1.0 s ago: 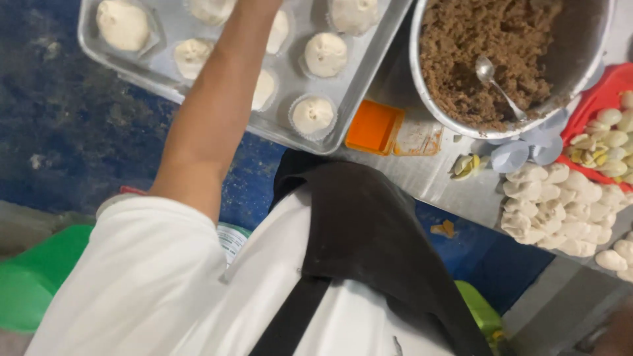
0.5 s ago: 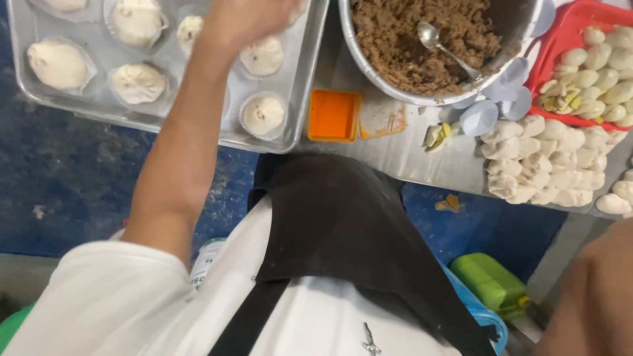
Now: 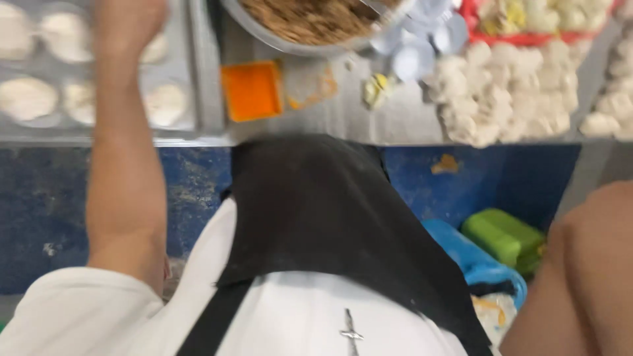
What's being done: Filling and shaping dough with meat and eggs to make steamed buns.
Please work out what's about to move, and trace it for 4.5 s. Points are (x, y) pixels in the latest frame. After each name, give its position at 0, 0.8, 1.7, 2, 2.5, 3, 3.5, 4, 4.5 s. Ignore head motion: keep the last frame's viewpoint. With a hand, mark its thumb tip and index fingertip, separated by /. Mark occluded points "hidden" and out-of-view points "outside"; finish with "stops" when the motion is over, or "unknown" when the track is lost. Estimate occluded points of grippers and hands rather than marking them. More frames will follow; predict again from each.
piece of white dough: (458, 127) (464, 118) (423, 124) (401, 105) (368, 115) (353, 85) (319, 109) (281, 98) (255, 61)
metal spoon: (376, 7) (376, 7) (376, 7) (376, 7) (376, 7) (376, 7) outside outside outside
right hand: (466, 75)/(465, 66) (459, 129)/(479, 122) (521, 118)/(539, 71) (395, 58)/(451, 19) (393, 126)/(405, 116) (400, 97)/(415, 54) (363, 15)/outside outside (316, 18)/(324, 28)

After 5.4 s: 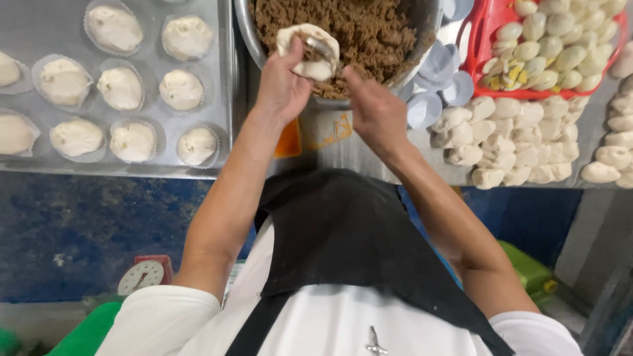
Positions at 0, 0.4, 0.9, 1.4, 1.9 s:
piece of white dough: (309, 52) (265, 77) (308, 82) (311, 59) (283, 81)
metal spoon: (327, 55) (344, 64) (364, 73) (358, 72) hidden
left hand: (292, 36)/(308, 30) (260, 64)/(264, 57) (299, 65)/(309, 58) (294, 43)/(309, 34) (289, 81)/(285, 64)
right hand: (353, 93)/(346, 68) (343, 75)/(341, 86) (380, 82)/(370, 73) (377, 110)/(373, 92) (354, 85)/(345, 78)

